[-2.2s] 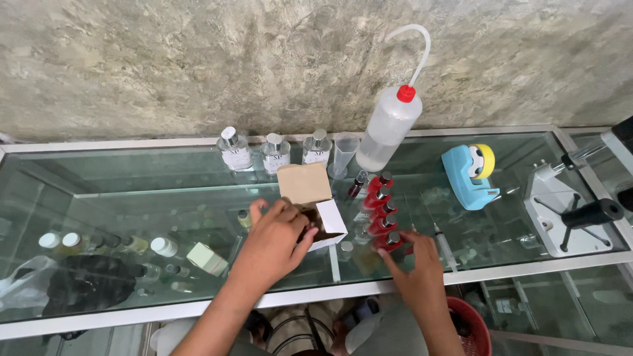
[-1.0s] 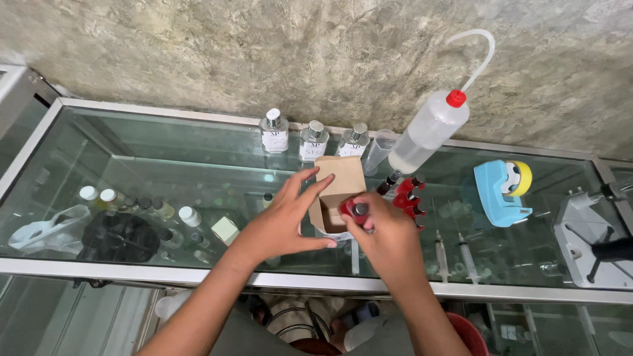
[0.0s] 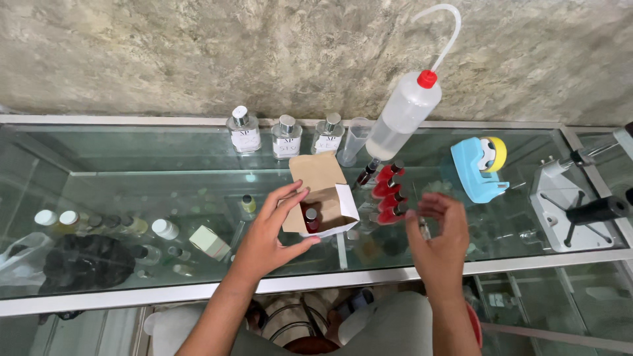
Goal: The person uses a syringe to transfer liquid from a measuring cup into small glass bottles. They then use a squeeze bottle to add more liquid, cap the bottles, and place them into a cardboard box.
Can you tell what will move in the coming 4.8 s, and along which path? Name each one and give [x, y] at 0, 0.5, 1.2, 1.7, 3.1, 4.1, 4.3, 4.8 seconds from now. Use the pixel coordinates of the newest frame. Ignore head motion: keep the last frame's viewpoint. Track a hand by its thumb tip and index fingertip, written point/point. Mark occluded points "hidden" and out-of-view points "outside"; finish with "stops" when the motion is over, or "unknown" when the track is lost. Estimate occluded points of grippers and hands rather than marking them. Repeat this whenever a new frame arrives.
red glass bottle with silver cap: [392, 216] [399, 223] [331, 197] [322, 210] stops
red glass bottle with silver cap: [392, 203] [392, 203] [392, 203] [392, 203] [361, 220] [337, 212] stops
left hand: [317, 241]/[306, 190] [318, 243]/[305, 192] [317, 243]/[306, 193] [315, 241]/[305, 192] [321, 195]/[338, 201] [316, 193]/[342, 188] [299, 217]/[315, 190] [296, 226]/[300, 196]
right hand: [408, 212]/[422, 195] [393, 230]/[406, 216] [323, 205]/[332, 186] [320, 212]/[320, 203] [365, 228]/[368, 210] [332, 212]/[339, 203] [392, 194]/[394, 185] [384, 197]/[400, 182]

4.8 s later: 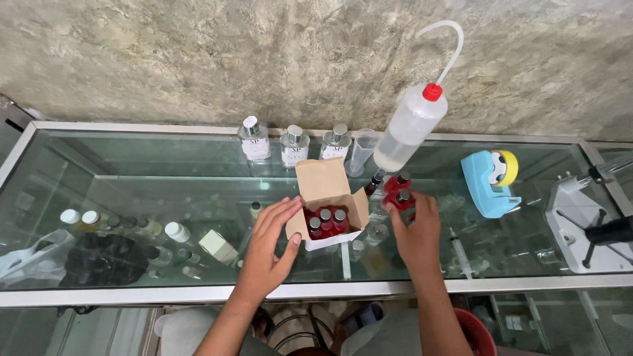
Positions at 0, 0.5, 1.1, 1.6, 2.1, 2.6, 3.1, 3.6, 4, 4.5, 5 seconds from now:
red glass bottle with silver cap: [399, 200] [361, 202] [352, 214] [348, 219] stops
red glass bottle with silver cap: [397, 184] [397, 184] [397, 184] [397, 184] [370, 191] [330, 192] [337, 193] [340, 194] [332, 198] [342, 192] [344, 192]
left hand: [297, 233]/[301, 204] [300, 233]/[305, 205] [300, 234]/[305, 206] [300, 234]/[307, 207] [309, 241]/[303, 201] [313, 247]/[308, 195] [322, 242]/[314, 208] [322, 223]/[321, 211] [328, 233]/[319, 215] [342, 227]/[328, 216] [340, 232]/[329, 222]
right hand: [388, 207]/[405, 193] [359, 209]/[372, 187] [347, 212]/[352, 205] [400, 192]/[411, 165] [372, 203]/[380, 179] [335, 203]/[332, 182] [344, 204]/[342, 185] [346, 204]/[344, 184] [335, 206]/[333, 189] [346, 202]/[346, 181] [348, 202]/[347, 180]

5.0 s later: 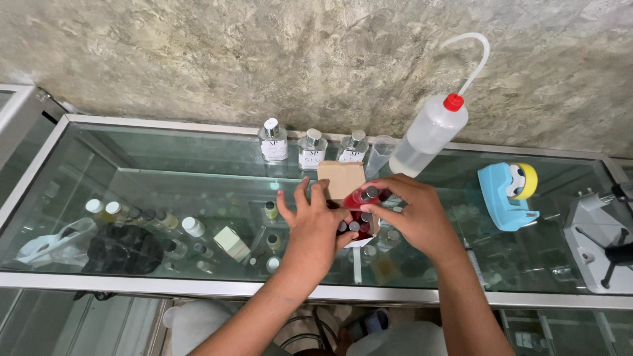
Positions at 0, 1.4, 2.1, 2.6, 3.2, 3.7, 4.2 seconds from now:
red glass bottle with silver cap: [361, 198] [344, 207] [344, 210] [344, 210] hidden hidden hidden
left hand: [353, 237]/[344, 225] [320, 225]/[318, 200] [330, 222]/[320, 188] [325, 207]/[316, 172] [328, 211]/[332, 210] [315, 227]/[340, 217] [329, 228]/[339, 219]
right hand: [365, 207]/[365, 185] [351, 216]/[351, 201] [381, 219]/[379, 204] [358, 218]/[370, 195] [361, 228]/[361, 209] [372, 233]/[368, 237] [370, 233]/[367, 241]

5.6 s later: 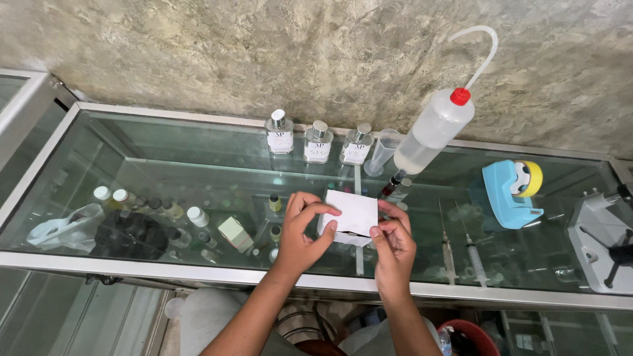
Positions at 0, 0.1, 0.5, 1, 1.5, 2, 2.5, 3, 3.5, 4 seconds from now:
left hand: [334, 220]/[339, 214] [333, 220]/[338, 214] [334, 221]/[336, 215] [332, 223]/[337, 220] [352, 231]/[349, 233] [343, 215]/[340, 183] [335, 204]/[334, 176] [305, 204]/[315, 187] [310, 223]/[313, 195] [311, 223]/[311, 194]
right hand: [373, 227]/[375, 234] [373, 228]/[375, 235] [373, 228]/[375, 235] [371, 231]/[385, 225] [361, 236]/[361, 232] [364, 223]/[361, 212] [359, 207]/[354, 191] [411, 213]/[382, 202] [375, 239]/[380, 207] [374, 240]/[380, 206]

